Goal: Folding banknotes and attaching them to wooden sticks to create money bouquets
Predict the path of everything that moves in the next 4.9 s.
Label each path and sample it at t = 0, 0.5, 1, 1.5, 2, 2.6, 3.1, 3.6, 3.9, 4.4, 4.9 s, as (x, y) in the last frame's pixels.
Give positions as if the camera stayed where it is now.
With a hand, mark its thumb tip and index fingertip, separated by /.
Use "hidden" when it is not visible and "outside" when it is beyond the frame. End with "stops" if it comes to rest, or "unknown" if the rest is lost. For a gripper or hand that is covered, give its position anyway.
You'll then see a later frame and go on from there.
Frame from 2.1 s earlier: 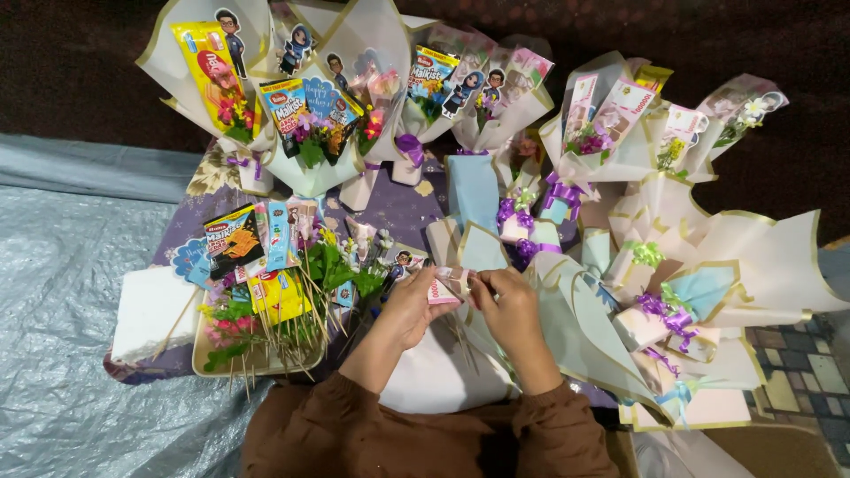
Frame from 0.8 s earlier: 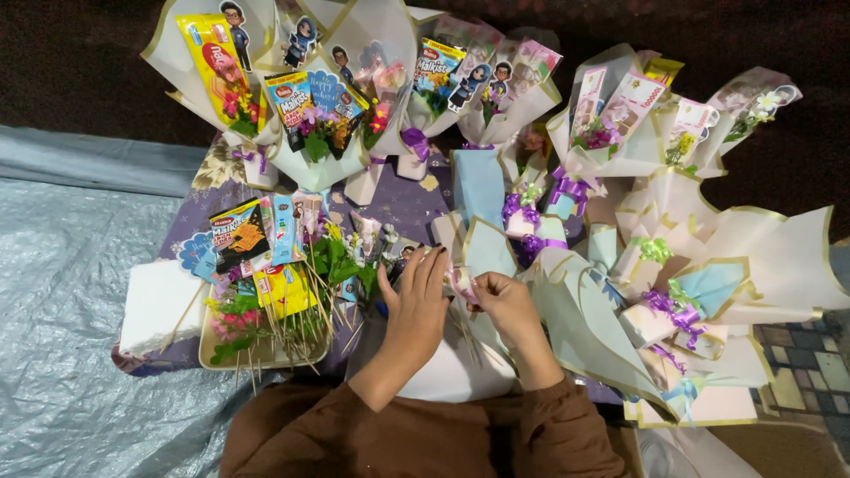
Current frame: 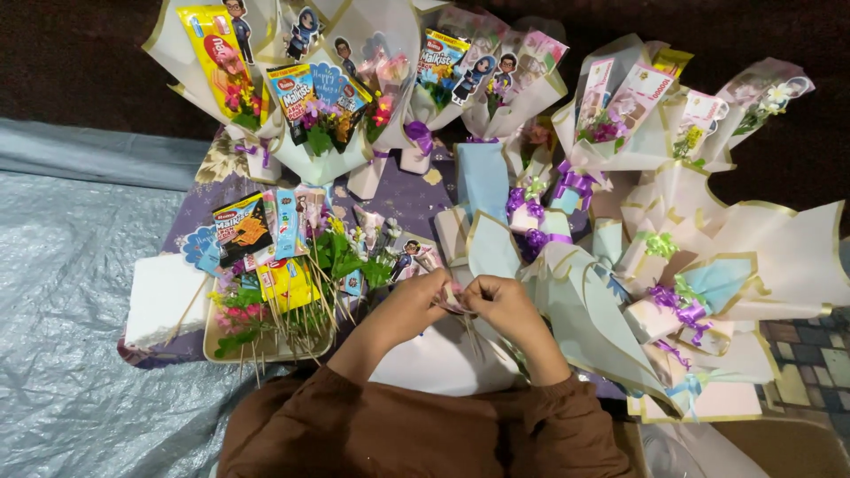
pink banknote: (453, 295) (449, 287) (448, 282) (454, 293) (451, 301) (450, 273) (448, 272) (458, 275) (452, 268) (462, 281) (469, 286)
left hand: (451, 308)/(448, 293) (441, 302)/(444, 287) (442, 293)/(446, 282) (451, 293)/(450, 283) (459, 312)/(451, 302) (447, 287)/(440, 264) (437, 296)/(435, 270) (457, 305)/(456, 292) (449, 293)/(456, 277) (455, 300)/(457, 275) (462, 309)/(476, 287)
right hand: (469, 300)/(470, 307) (439, 308)/(446, 292) (438, 295)/(449, 303) (460, 294)/(467, 279) (458, 291)/(457, 290) (475, 280)/(479, 255) (443, 301)/(441, 283) (465, 297)/(450, 286) (478, 281)/(467, 258) (471, 280)/(470, 261) (477, 277)/(477, 276)

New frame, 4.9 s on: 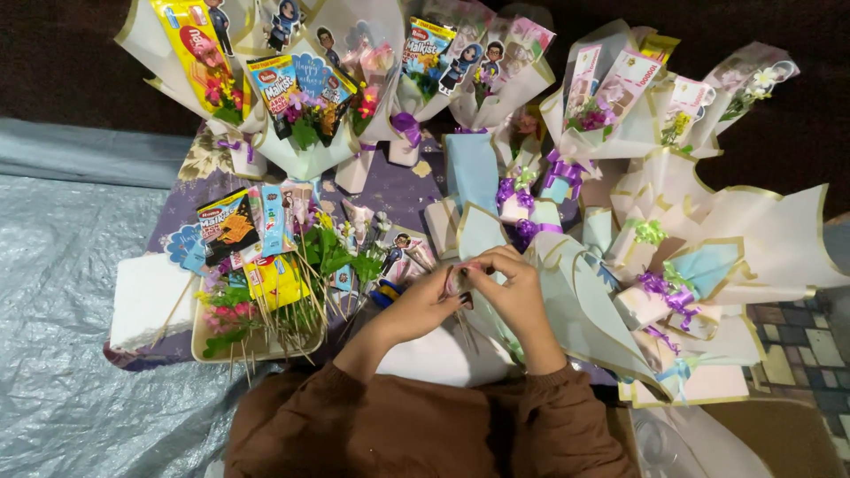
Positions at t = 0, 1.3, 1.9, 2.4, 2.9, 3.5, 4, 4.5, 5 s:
pink banknote: (461, 279) (330, 431) (375, 401) (397, 394) (410, 400) (419, 418) (421, 416) (404, 389) (379, 375)
blue tape dispenser: (385, 295) (385, 295) (385, 295) (385, 295) (385, 295) (385, 295) (385, 295) (385, 295) (411, 293)
left hand: (454, 302)/(468, 280) (355, 464)/(357, 431) (398, 416)/(403, 395) (423, 417)/(417, 381) (406, 413)/(406, 401) (447, 428)/(419, 456) (437, 423)/(427, 420) (401, 393)/(398, 394) (381, 379)/(377, 385)
right hand: (468, 270)/(468, 269) (503, 283)/(497, 280) (418, 423)/(410, 398) (422, 415)/(417, 400) (427, 420)/(427, 401) (447, 431)/(443, 421) (439, 432)/(435, 418) (436, 378)/(430, 356) (420, 306)/(425, 290)

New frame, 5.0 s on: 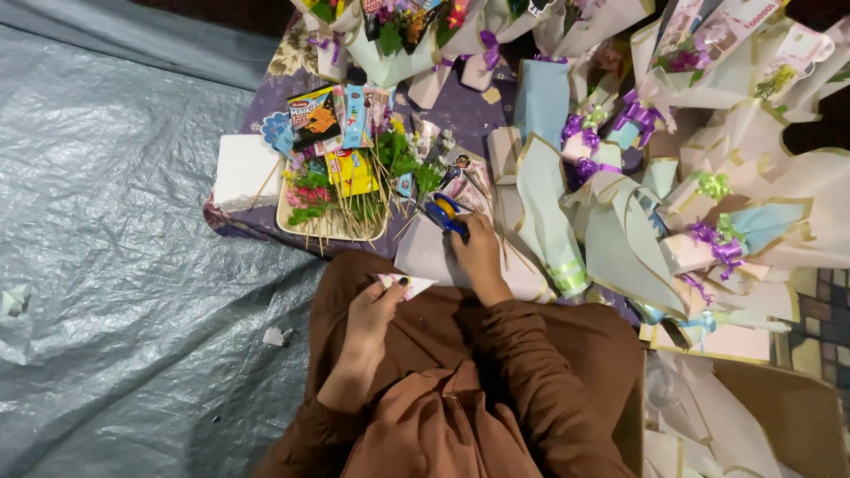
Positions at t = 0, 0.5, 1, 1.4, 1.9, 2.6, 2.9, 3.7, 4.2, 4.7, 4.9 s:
pink banknote: (405, 284) (449, 189) (460, 193) (461, 198) (460, 199) (460, 197) (465, 192) (487, 231) (481, 234) (485, 237) (487, 240)
blue tape dispenser: (445, 215) (454, 243) (462, 241) (465, 244) (469, 247) (465, 250) (447, 235) stops
left hand: (406, 286)/(402, 294) (450, 193)/(446, 205) (470, 200)/(458, 212) (466, 202)/(455, 212) (466, 202)/(456, 212) (465, 201)/(458, 208) (459, 189)/(456, 198) (485, 232)/(473, 245) (484, 241)/(476, 239) (487, 246)/(480, 243) (489, 247)/(481, 244)
right hand: (452, 234)/(459, 218) (455, 257)/(456, 236) (461, 245)/(468, 233) (470, 246)/(474, 242) (477, 254)/(476, 253) (481, 250)/(480, 253) (503, 236)/(510, 213) (494, 237)/(530, 206) (515, 246)/(515, 242) (503, 252)/(496, 252) (504, 253)/(497, 255)

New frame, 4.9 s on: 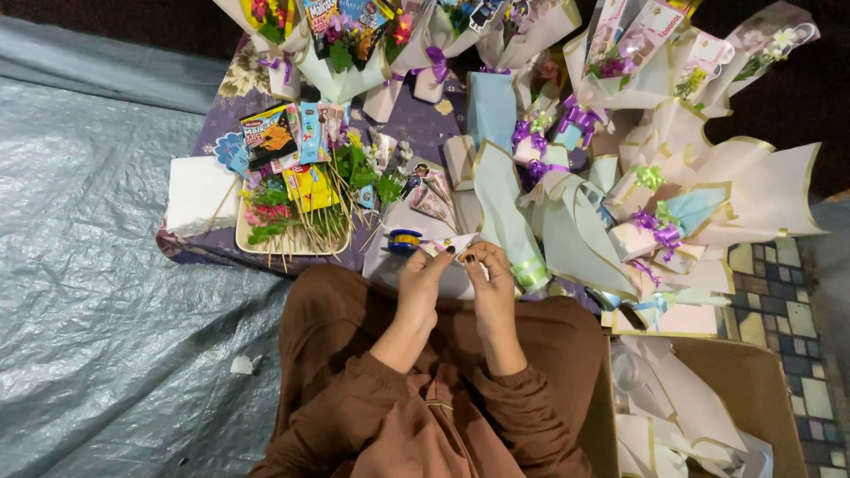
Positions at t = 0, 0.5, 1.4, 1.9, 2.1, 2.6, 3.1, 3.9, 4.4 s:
left hand: (453, 253)/(446, 251) (457, 255)/(452, 249) (456, 268)/(454, 262) (457, 271)/(456, 270) (454, 267)/(449, 279) (446, 261)/(441, 276) (453, 262)/(452, 266) (455, 255)/(453, 261) (457, 258)/(451, 255)

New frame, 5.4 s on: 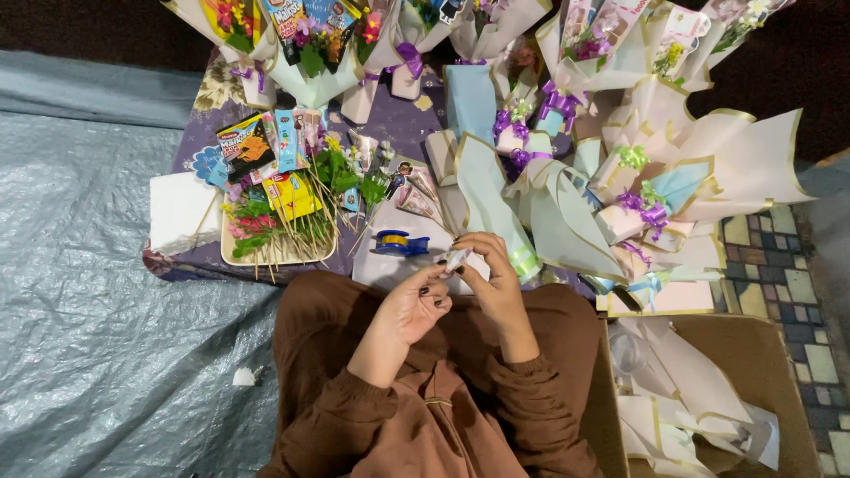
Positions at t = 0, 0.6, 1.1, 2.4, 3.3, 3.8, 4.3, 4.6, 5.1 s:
pink banknote: (458, 260) (447, 255) (391, 214) (415, 207) (415, 203) (408, 193) (431, 213) (445, 232) (452, 239)
blue tape dispenser: (398, 243) (398, 243) (398, 243) (419, 244) (418, 241) (397, 243) stops
left hand: (446, 260)/(438, 267) (451, 257)/(444, 257) (397, 219)/(395, 220) (424, 206)/(413, 214) (421, 206)/(411, 216) (415, 198)/(407, 210) (435, 220)/(430, 231) (444, 240)/(437, 252) (455, 248)/(447, 258)
right hand: (454, 264)/(455, 245) (448, 264)/(455, 246) (459, 257)/(451, 255) (435, 244)/(435, 238) (430, 254)/(437, 255) (451, 248)/(447, 246) (470, 246)/(487, 221) (468, 242)/(488, 222) (470, 244)/(493, 233)

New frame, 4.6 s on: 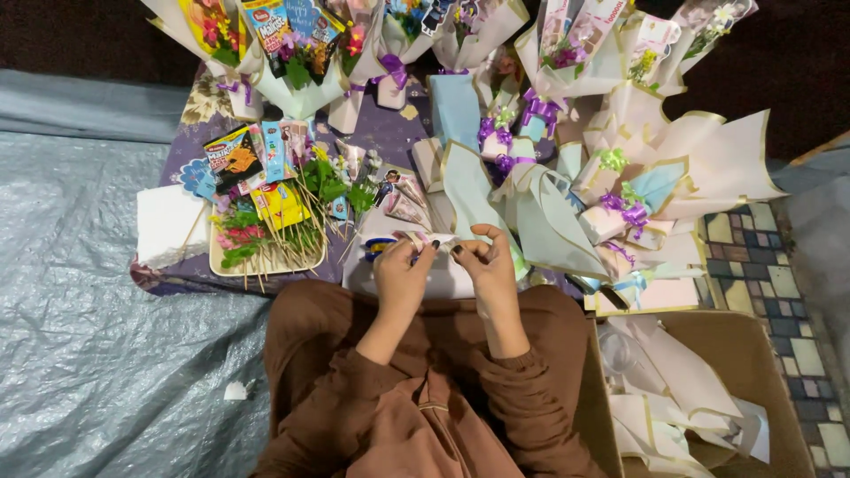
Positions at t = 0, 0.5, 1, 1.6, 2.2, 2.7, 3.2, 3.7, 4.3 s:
pink banknote: (433, 240) (440, 247) (440, 252) (440, 254) (451, 259) (449, 260) (437, 266) (433, 264) (437, 287)
left hand: (432, 248)/(425, 260) (443, 256)/(435, 266) (448, 260)/(443, 271) (451, 262)/(441, 277) (450, 259)/(451, 264) (442, 261)/(443, 262) (433, 274)/(439, 276) (396, 261)/(403, 250) (435, 305)/(430, 254)
right hand: (455, 250)/(475, 229) (457, 252)/(480, 240) (459, 251)/(483, 243) (460, 252)/(481, 243) (456, 258)/(479, 248) (459, 274)/(464, 243) (462, 264)/(448, 254) (472, 263)/(464, 256) (452, 269)/(442, 267)

